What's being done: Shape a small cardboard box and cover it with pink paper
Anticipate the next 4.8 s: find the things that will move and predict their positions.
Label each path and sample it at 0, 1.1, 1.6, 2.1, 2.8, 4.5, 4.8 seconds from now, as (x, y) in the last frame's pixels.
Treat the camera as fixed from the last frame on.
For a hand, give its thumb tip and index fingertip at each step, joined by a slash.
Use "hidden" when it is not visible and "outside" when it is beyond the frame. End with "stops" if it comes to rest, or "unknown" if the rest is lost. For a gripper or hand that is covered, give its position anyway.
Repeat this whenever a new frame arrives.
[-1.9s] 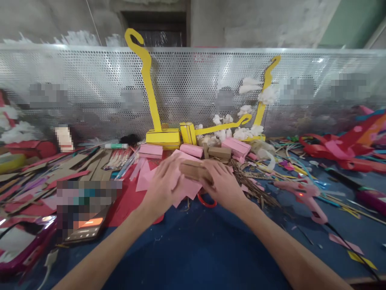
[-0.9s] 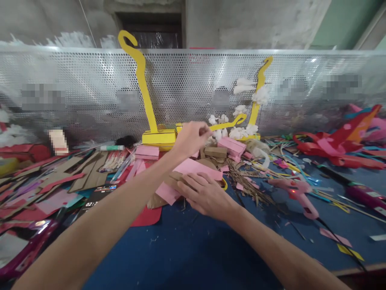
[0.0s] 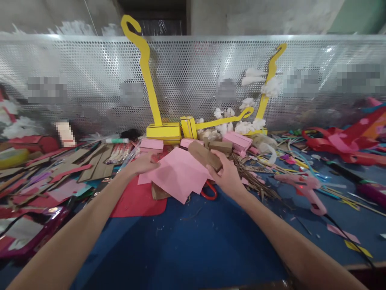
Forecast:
pink paper sheet: (180, 173) (205, 144) (212, 141) (216, 139) (222, 135) (256, 124) (255, 124)
scissors with red and yellow handles: (208, 188) (208, 188) (208, 188) (208, 188) (210, 178) hidden (171, 163)
flat brown cardboard sheet: (161, 192) (161, 192) (161, 192) (161, 192) (161, 192) hidden (193, 180)
right hand: (208, 166)/(211, 151) (212, 162)/(218, 151) (218, 158)/(226, 148) (223, 155)/(230, 146) (227, 152)/(238, 142) (248, 144)/(260, 134) (249, 144)/(262, 133)

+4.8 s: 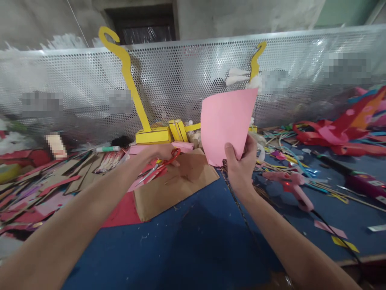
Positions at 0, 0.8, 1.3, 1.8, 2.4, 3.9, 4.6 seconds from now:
pink paper sheet: (227, 125) (244, 115) (240, 117) (242, 115) (245, 116) (184, 180) (186, 176)
scissors with red and yellow handles: (157, 168) (140, 157) (151, 190) (179, 154) (163, 161) (143, 130) (147, 133)
flat brown cardboard sheet: (175, 184) (152, 181) (165, 227) (187, 168) (173, 181) (151, 135) (160, 153)
left hand: (180, 167)/(172, 160) (158, 161)/(147, 156) (164, 189)/(163, 190) (183, 150)/(182, 150) (175, 160)/(175, 158) (150, 128)/(147, 128) (160, 132)/(161, 133)
right hand: (229, 144)/(241, 132) (239, 141)/(256, 130) (236, 143)/(252, 132) (239, 141)/(255, 130) (239, 141)/(256, 130) (163, 230)/(161, 198) (172, 203)/(169, 197)

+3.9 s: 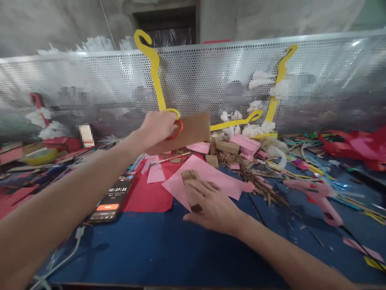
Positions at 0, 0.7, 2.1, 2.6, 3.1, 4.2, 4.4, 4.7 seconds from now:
scissors with red and yellow handles: (172, 126) (173, 130) (179, 164) stops
flat brown cardboard sheet: (184, 132) (186, 150) stops
left hand: (175, 125)/(171, 125) (183, 130)/(183, 131) unknown
right hand: (184, 221)/(182, 191) (192, 197)/(189, 192) (194, 196)/(190, 194) (194, 196)/(189, 193) (200, 184)/(195, 177) (212, 179)/(213, 176) (235, 183)/(233, 179) (263, 212)/(250, 212)

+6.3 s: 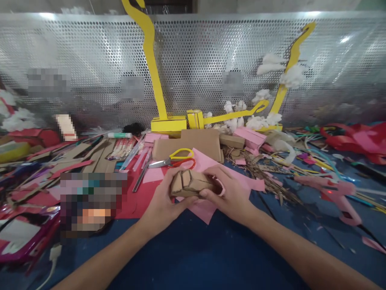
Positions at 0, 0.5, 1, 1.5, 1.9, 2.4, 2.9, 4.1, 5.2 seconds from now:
small brown cardboard box: (192, 184) (189, 190) (189, 194) (186, 194) (180, 202) (182, 211) (177, 200) (175, 197) (179, 186)
scissors with red and yellow handles: (171, 162) (171, 162) (171, 162) (171, 162) (169, 162) (222, 165) (214, 184) (213, 190) (214, 188)
left hand: (198, 197)/(188, 172) (196, 202)/(191, 177) (199, 209)/(185, 175) (186, 179)/(186, 176) (186, 186)/(187, 179) (191, 199)/(190, 180) (192, 206)/(187, 172) (189, 209)/(187, 174) (183, 202)/(185, 170)
right hand: (200, 190)/(203, 179) (200, 199)/(200, 181) (198, 207)/(200, 187) (198, 167)/(194, 168) (177, 163)/(178, 158) (216, 174)/(221, 167) (216, 191)/(215, 177) (216, 200)/(227, 192) (216, 194)/(218, 181)

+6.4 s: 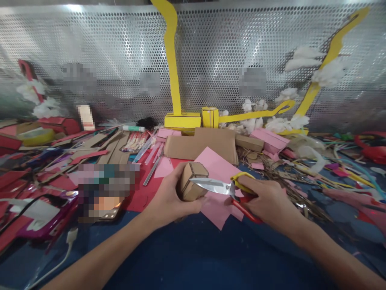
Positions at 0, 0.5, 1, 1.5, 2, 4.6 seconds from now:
small brown cardboard box: (192, 182) (187, 187) (182, 191) (190, 185) (187, 189) (214, 193)
scissors with red and yellow handles: (231, 189) (237, 170) (228, 175) (226, 176) (226, 175) (230, 177)
left hand: (208, 199)/(201, 172) (196, 183)/(193, 164) (177, 160)/(194, 181) (193, 172)/(192, 169) (194, 174)/(191, 172) (205, 204)/(206, 187)
right hand: (230, 194)/(239, 192) (232, 180)/(239, 172) (235, 181)/(230, 179) (231, 185)/(228, 179) (232, 186)/(227, 179) (238, 186)/(237, 180)

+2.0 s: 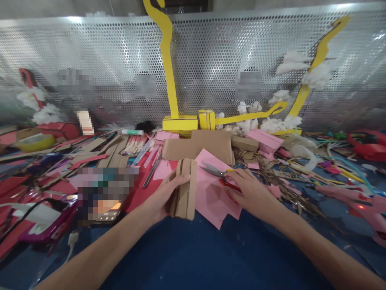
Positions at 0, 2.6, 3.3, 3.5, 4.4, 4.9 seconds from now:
pink paper sheet: (212, 187) (212, 187) (212, 187) (212, 187) (214, 185) (231, 157)
small brown cardboard box: (184, 189) (208, 192) (210, 215) (204, 238) (168, 158) (164, 156)
scissors with red and yellow handles: (222, 175) (226, 177) (191, 163) (160, 157) (171, 174) (171, 174)
left hand: (190, 175)/(188, 173) (199, 202)/(201, 186) (195, 241)/(217, 203) (190, 259)/(220, 220) (165, 157)/(174, 153) (157, 154)/(167, 149)
right hand: (228, 185)/(223, 179) (234, 186)/(233, 180) (199, 171)/(197, 162) (169, 160)/(168, 155) (233, 175)/(236, 173) (256, 158)/(253, 159)

